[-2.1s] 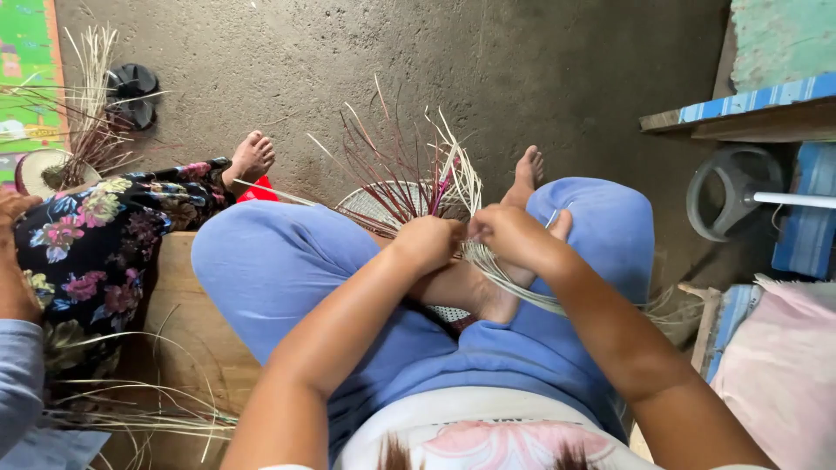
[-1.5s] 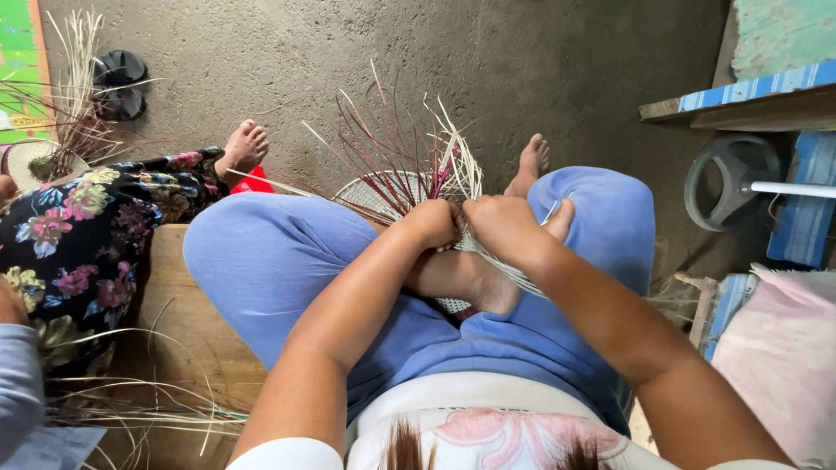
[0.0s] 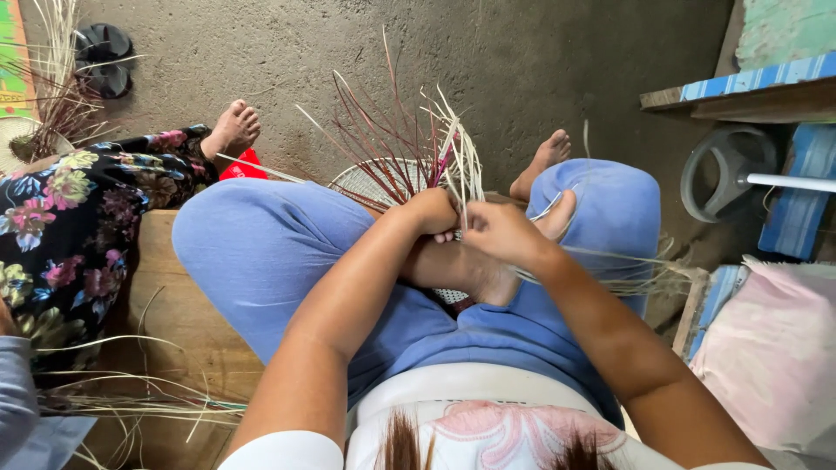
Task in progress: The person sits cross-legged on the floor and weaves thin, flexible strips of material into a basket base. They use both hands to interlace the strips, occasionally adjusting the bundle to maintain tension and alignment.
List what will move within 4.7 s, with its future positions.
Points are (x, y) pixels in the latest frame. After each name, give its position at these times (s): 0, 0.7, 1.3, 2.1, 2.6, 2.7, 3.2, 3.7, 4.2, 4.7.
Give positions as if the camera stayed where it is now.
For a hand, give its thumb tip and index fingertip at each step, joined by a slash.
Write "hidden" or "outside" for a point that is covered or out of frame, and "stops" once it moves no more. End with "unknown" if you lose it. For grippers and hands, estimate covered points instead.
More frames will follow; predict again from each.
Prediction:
right hand: (456, 235)/(465, 227) (473, 223)/(478, 214) (460, 194)/(465, 198) (456, 219)/(463, 233) (461, 225)/(479, 216) (474, 239)/(487, 223) (484, 128)/(481, 127) (464, 208)/(485, 204) (458, 236)/(464, 235) (460, 240)/(480, 235)

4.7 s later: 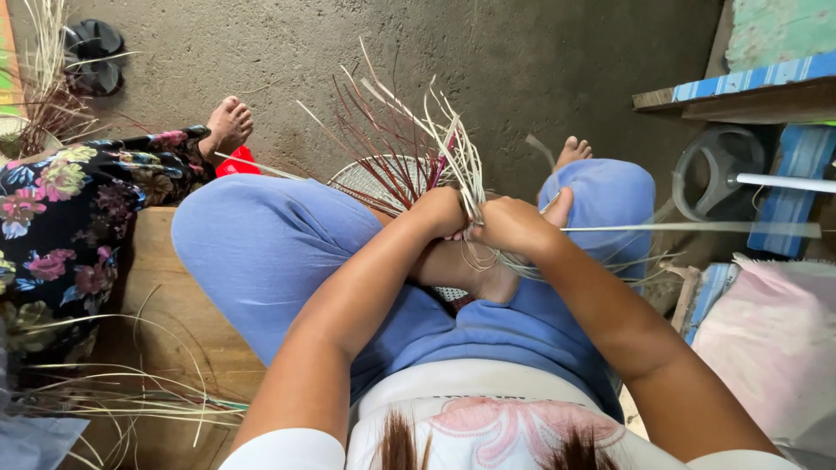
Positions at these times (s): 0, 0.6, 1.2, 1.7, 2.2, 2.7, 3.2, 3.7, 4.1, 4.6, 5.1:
left hand: (472, 214)/(462, 234) (465, 218)/(461, 227) (464, 217)/(465, 225) (462, 213)/(463, 227) (467, 217)/(462, 233) (470, 219)/(458, 235) (466, 205)/(462, 207) (469, 207)/(466, 210) stops
right hand: (460, 236)/(480, 232) (467, 229)/(483, 229) (456, 162)/(460, 150) (461, 239)/(462, 232) (468, 231)/(483, 228) (473, 169)/(473, 176) (464, 198)/(474, 197) (469, 212)/(472, 205) (467, 235)/(487, 232) (479, 179)/(480, 182) (475, 206)/(482, 197)

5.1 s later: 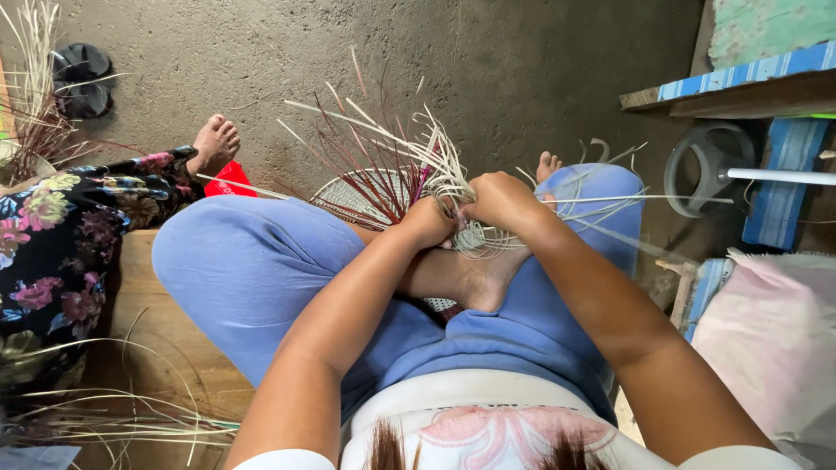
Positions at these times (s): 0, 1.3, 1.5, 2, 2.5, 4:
right hand: (466, 212)/(473, 204) (463, 181)/(459, 186) (457, 179)/(463, 162) (453, 239)/(463, 223) (477, 219)/(475, 208) (475, 237)/(480, 229)

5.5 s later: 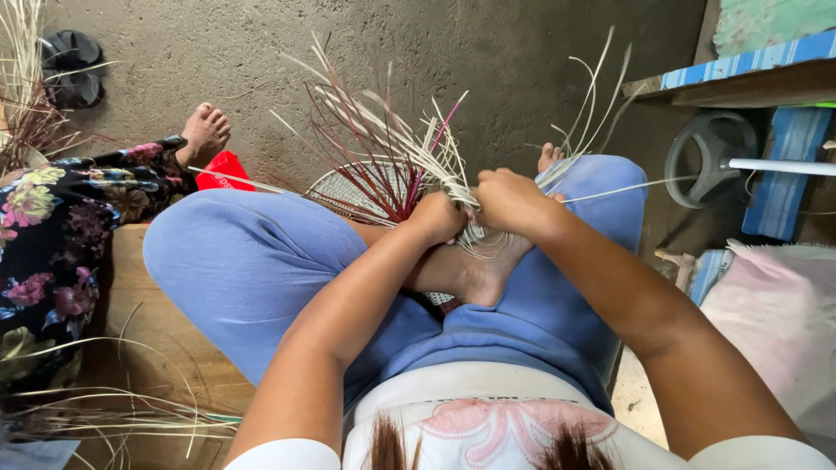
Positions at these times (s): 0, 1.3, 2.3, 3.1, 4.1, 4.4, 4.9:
partly woven basket with cream and maroon strips: (405, 191) (405, 195) (401, 218) (421, 217) (392, 183) stops
left hand: (472, 204)/(457, 217) (469, 217)/(456, 217) (461, 160)/(464, 149) (397, 62)/(393, 53) (430, 204)/(416, 200) (434, 206)/(424, 199) (443, 209)/(433, 208)
right hand: (478, 219)/(484, 206) (483, 218)/(490, 214) (458, 201)/(456, 190) (478, 362)/(484, 359) (449, 257)/(427, 249) (439, 199)/(446, 194) (442, 159)/(438, 160)

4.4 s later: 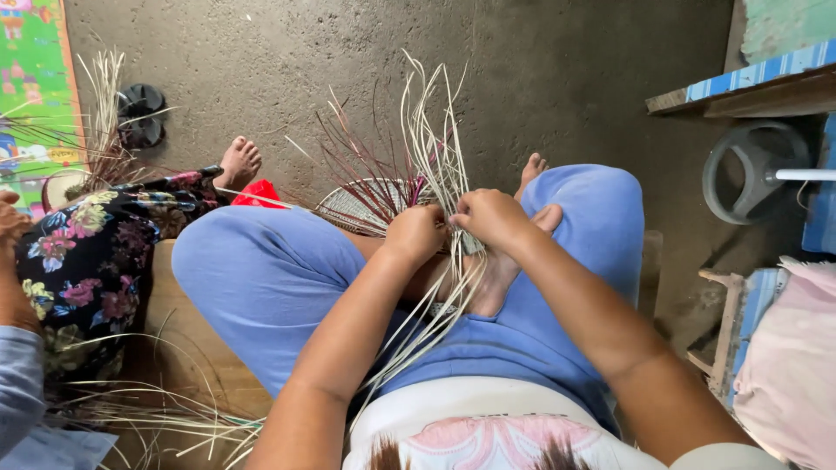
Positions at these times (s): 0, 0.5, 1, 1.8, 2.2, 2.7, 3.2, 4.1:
left hand: (449, 228)/(441, 221) (459, 231)/(451, 230) (457, 233)/(452, 237) (457, 233)/(448, 237) (452, 228)/(444, 234) (427, 196)/(426, 194) (450, 222)/(469, 166) (447, 256)/(442, 234)
right hand: (454, 221)/(461, 216) (457, 184)/(454, 185) (452, 123)/(444, 108) (483, 238)/(481, 236) (481, 234)/(471, 225) (432, 311)/(434, 308) (464, 104)/(468, 77) (452, 220)/(447, 214)

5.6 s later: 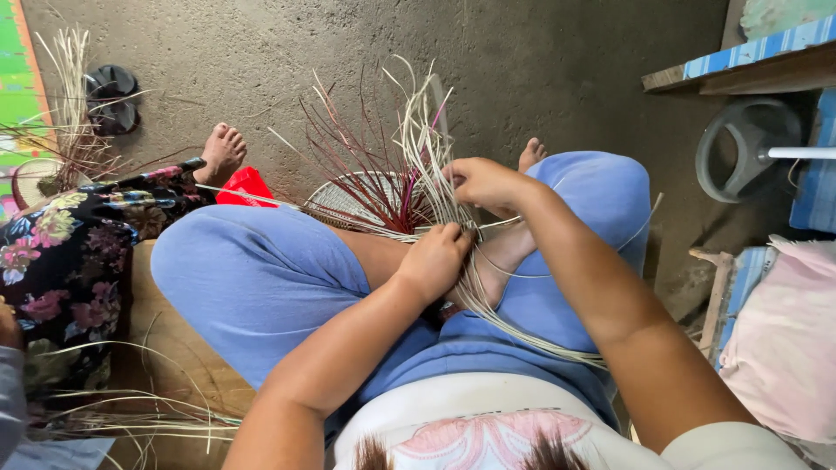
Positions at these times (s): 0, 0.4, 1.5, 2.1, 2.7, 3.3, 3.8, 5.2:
left hand: (462, 249)/(468, 238) (461, 256)/(468, 242) (462, 207)/(463, 195) (473, 199)/(464, 196) (462, 191)/(454, 193) (462, 197)/(453, 193) (465, 213)/(461, 200) (470, 227)/(473, 210)
right hand: (455, 200)/(441, 187) (463, 222)/(468, 204) (486, 209)/(483, 209) (472, 203)/(471, 195) (468, 207)/(471, 204) (467, 203)/(468, 202) (501, 145)/(503, 146) (479, 214)/(479, 208)

